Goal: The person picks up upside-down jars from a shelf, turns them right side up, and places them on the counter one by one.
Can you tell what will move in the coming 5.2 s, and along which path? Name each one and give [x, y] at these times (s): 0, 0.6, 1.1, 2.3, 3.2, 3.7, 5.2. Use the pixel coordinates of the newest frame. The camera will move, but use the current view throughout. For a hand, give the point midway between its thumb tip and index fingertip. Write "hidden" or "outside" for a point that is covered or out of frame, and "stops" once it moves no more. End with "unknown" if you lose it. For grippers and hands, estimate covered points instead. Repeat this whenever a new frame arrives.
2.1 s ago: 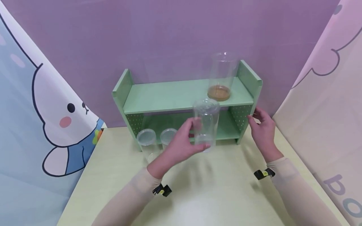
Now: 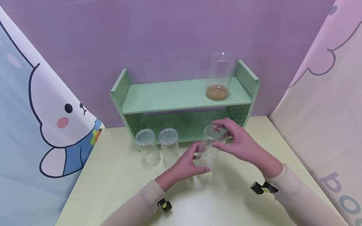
tall clear jar with clear lid: [209, 147] [216, 140] [218, 136] [219, 139] [214, 141] [210, 143] [194, 143]
left hand: [207, 156] [202, 150] [197, 139] [201, 138] [203, 134] [203, 132] [171, 133]
right hand: [211, 135] [229, 129] [236, 133] [228, 141] [221, 147] [217, 146] [193, 147]

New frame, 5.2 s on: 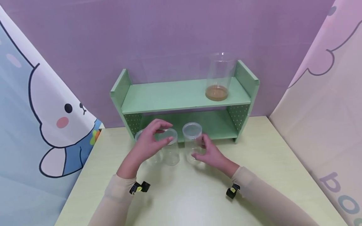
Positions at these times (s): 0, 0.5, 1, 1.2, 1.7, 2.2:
left hand: [171, 133] [170, 133] [169, 133] [169, 132] [162, 131] [163, 131]
right hand: [193, 147] [192, 150] [192, 150] [194, 150] [214, 128] [225, 81]

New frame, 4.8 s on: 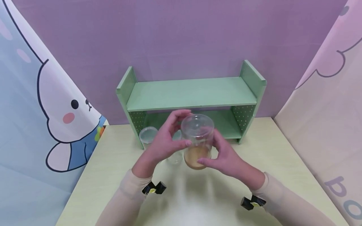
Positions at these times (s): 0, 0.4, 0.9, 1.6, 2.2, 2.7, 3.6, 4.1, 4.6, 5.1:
wide clear jar with brown lid: [197, 141] [197, 143] [205, 139] [198, 130] [202, 129] [207, 133] [207, 142] [214, 144] [233, 136] [231, 135]
left hand: [190, 125] [194, 128] [186, 133] [177, 132] [183, 135] [193, 146] [205, 155] [202, 156] [191, 159] [191, 159]
right hand: [197, 144] [197, 145] [207, 140] [216, 130] [222, 122] [217, 119] [211, 126] [215, 129] [235, 126] [232, 124]

